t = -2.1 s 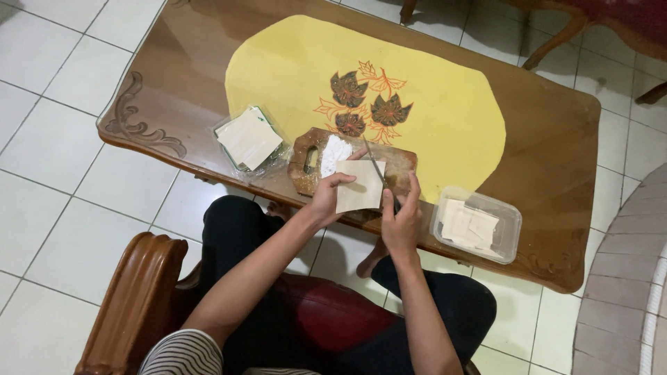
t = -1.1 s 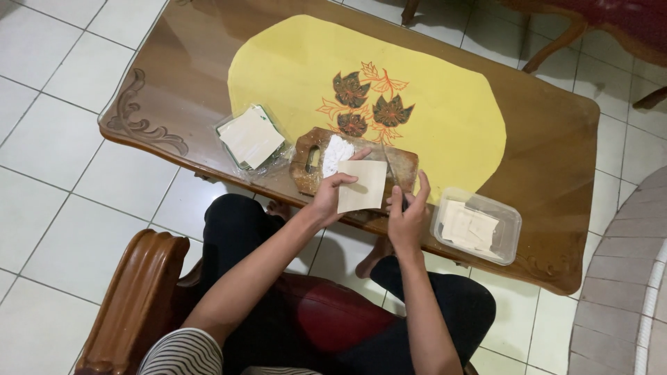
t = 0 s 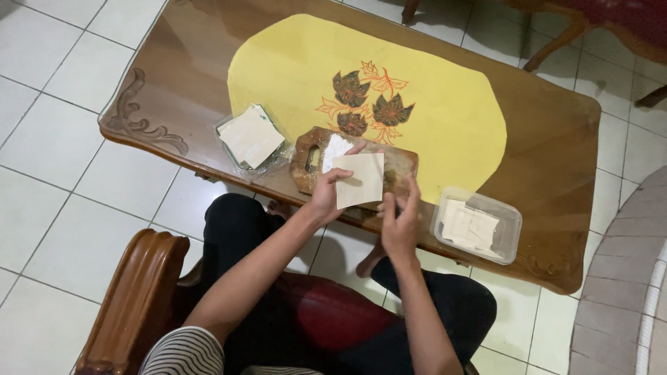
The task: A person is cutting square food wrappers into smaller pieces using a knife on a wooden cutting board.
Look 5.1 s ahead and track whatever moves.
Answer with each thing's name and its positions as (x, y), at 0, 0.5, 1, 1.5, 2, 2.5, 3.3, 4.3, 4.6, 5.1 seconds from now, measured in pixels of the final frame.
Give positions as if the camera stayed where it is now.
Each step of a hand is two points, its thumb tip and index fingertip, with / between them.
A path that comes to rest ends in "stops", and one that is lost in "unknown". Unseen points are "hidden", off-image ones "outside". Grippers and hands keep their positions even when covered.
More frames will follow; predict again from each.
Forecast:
dark-handled kitchen knife: (388, 182) (366, 189) (379, 182) (380, 180) (377, 185) (371, 187) (358, 187) (363, 179) (368, 181) (369, 179)
left hand: (351, 173)/(362, 143) (347, 162)/(361, 143) (348, 170)/(354, 141) (349, 164)/(357, 143) (347, 170)/(356, 140) (350, 162)/(367, 150) (348, 160)/(364, 149) (348, 166)/(363, 156) (347, 158)/(363, 151) (349, 159)/(364, 148)
right hand: (392, 192)/(411, 175) (372, 198)/(390, 178) (384, 193)/(401, 177) (385, 193)/(399, 176) (382, 195)/(395, 182) (375, 196)/(390, 181) (366, 201)/(377, 188) (367, 190)/(388, 175) (372, 189)/(397, 175) (372, 187)/(400, 170)

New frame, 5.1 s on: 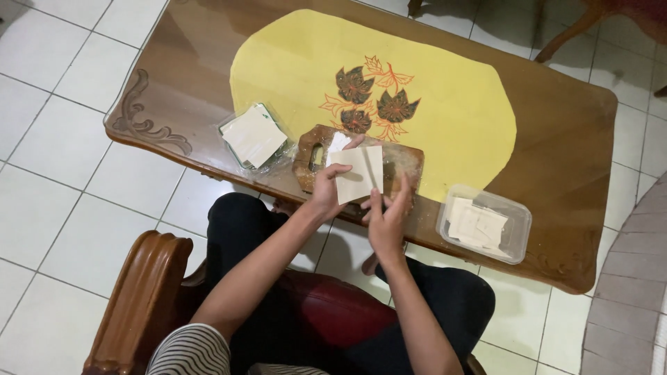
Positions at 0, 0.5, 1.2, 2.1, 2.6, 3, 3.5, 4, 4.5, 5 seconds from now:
dark-handled kitchen knife: (372, 178) (375, 178) (383, 173) stops
left hand: (352, 157)/(367, 146) (352, 158)/(368, 148) (354, 170)/(363, 143) (355, 162)/(368, 151) (354, 162)/(367, 150) (353, 162)/(366, 145) (352, 172)/(364, 142) (354, 162)/(367, 147) (355, 162)/(369, 150) (354, 171)/(365, 143)
right hand: (375, 186)/(404, 168) (381, 187)/(403, 172) (387, 184)/(409, 170) (396, 184)/(417, 170) stops

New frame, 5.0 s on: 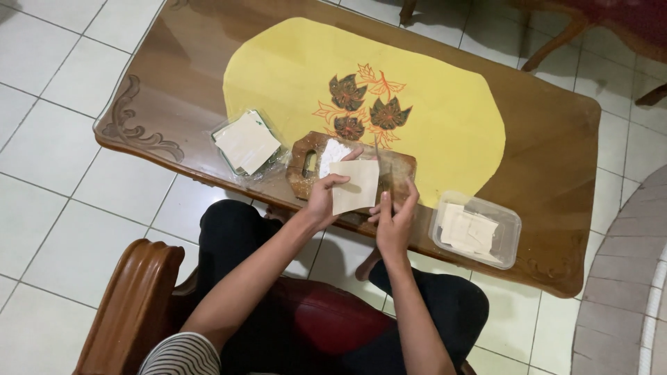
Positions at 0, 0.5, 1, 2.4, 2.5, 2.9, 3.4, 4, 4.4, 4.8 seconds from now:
square cream dough wrapper: (354, 185) (354, 186) (353, 186) (391, 174) (369, 182) (358, 184) (357, 181) (354, 181) stops
dark-handled kitchen knife: (381, 179) (381, 178) (379, 180) (389, 194) (364, 201) (383, 187) (374, 184) (357, 192) stops
left hand: (348, 178)/(358, 150) (349, 177)/(359, 152) (349, 170)/(360, 151) (360, 178)/(380, 177) (355, 178)/(374, 178) (353, 181)/(366, 174) (358, 184)/(373, 172) (354, 184)/(371, 168) (351, 191)/(365, 179) (351, 186)/(365, 172)
right hand: (388, 192)/(406, 178) (387, 191)/(404, 179) (384, 193)/(401, 180) (382, 189)/(408, 175) (361, 203)/(380, 180) (379, 203)/(400, 186) (382, 196)/(410, 180) (364, 200)/(395, 178) (359, 200)/(388, 175) (358, 201)/(390, 174)

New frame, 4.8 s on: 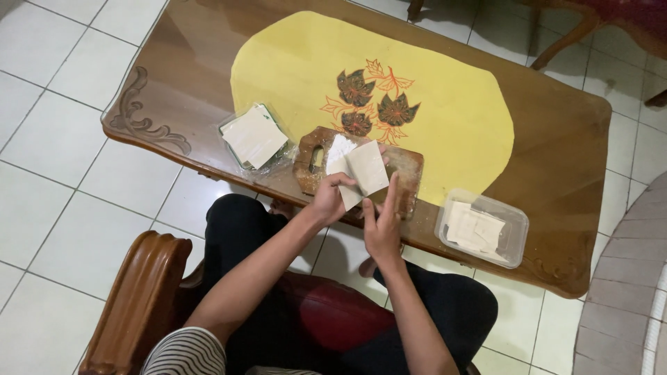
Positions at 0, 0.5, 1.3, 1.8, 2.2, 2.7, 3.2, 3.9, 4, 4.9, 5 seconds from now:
dark-handled kitchen knife: (360, 187) (369, 179) (374, 176) (371, 178) (371, 179) (358, 181) (361, 181) (372, 176) (366, 178) (373, 177) (364, 180)
left hand: (358, 182)/(373, 168) (357, 173)/(373, 158) (356, 173)/(371, 160) (357, 175)/(372, 162) (360, 169)/(375, 156) (359, 176)/(372, 164) (355, 179)/(367, 168) (360, 169)/(374, 154) (361, 175)/(375, 161) (359, 173)/(371, 160) (359, 178)/(370, 166)
right hand: (365, 197)/(398, 171) (377, 191)/(408, 173) (381, 188)/(408, 168) (377, 192)/(402, 170) (376, 193)/(400, 171) (364, 196)/(387, 170) (367, 192)/(393, 168) (380, 192)/(401, 171) (372, 194)/(395, 172) (379, 191)/(401, 171) (371, 193)/(394, 169)

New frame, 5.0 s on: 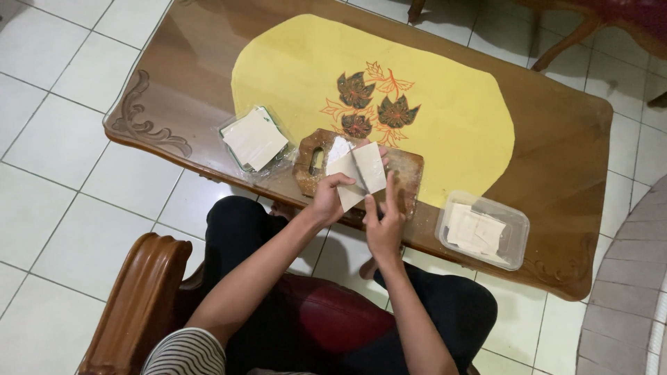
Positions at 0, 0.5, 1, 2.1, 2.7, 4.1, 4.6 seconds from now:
dark-handled kitchen knife: (363, 181) (365, 181) (378, 175) (371, 182) (385, 176) (362, 184) (375, 180)
left hand: (358, 179)/(370, 167) (362, 176)/(373, 167) (363, 169)/(376, 155) (365, 185)/(376, 172) (366, 176)/(375, 161) (370, 168)/(381, 160) (357, 170)/(372, 151)
right hand: (370, 194)/(393, 171) (370, 192)/(395, 168) (382, 187)/(406, 168) (378, 193)/(402, 171) (388, 188)/(412, 170) (365, 194)/(393, 168) (378, 188)/(399, 166)

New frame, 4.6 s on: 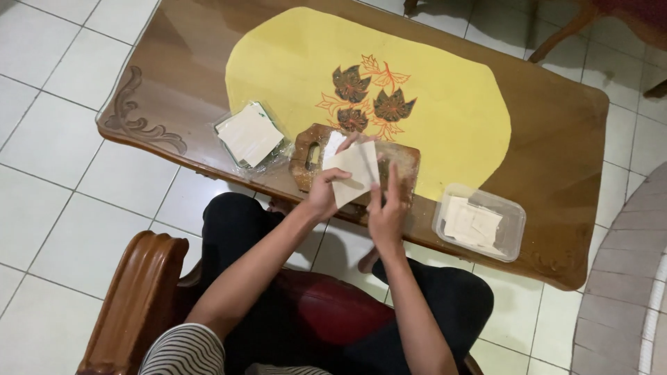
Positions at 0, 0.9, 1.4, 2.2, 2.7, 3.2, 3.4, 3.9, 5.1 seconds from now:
left hand: (353, 163)/(368, 144) (358, 160)/(374, 144) (353, 177)/(361, 133) (359, 164)/(373, 143) (362, 164)/(376, 152) (359, 175)/(368, 165) (360, 160)/(372, 148) (358, 170)/(367, 163) (364, 159)/(380, 146)
right hand: (374, 181)/(395, 159) (384, 184)/(404, 164) (370, 187)/(396, 166) (382, 183)/(403, 164) (365, 186)/(391, 163) (375, 183)/(399, 164) (385, 182)/(409, 167) (369, 187)/(394, 167) (384, 182)/(405, 163)

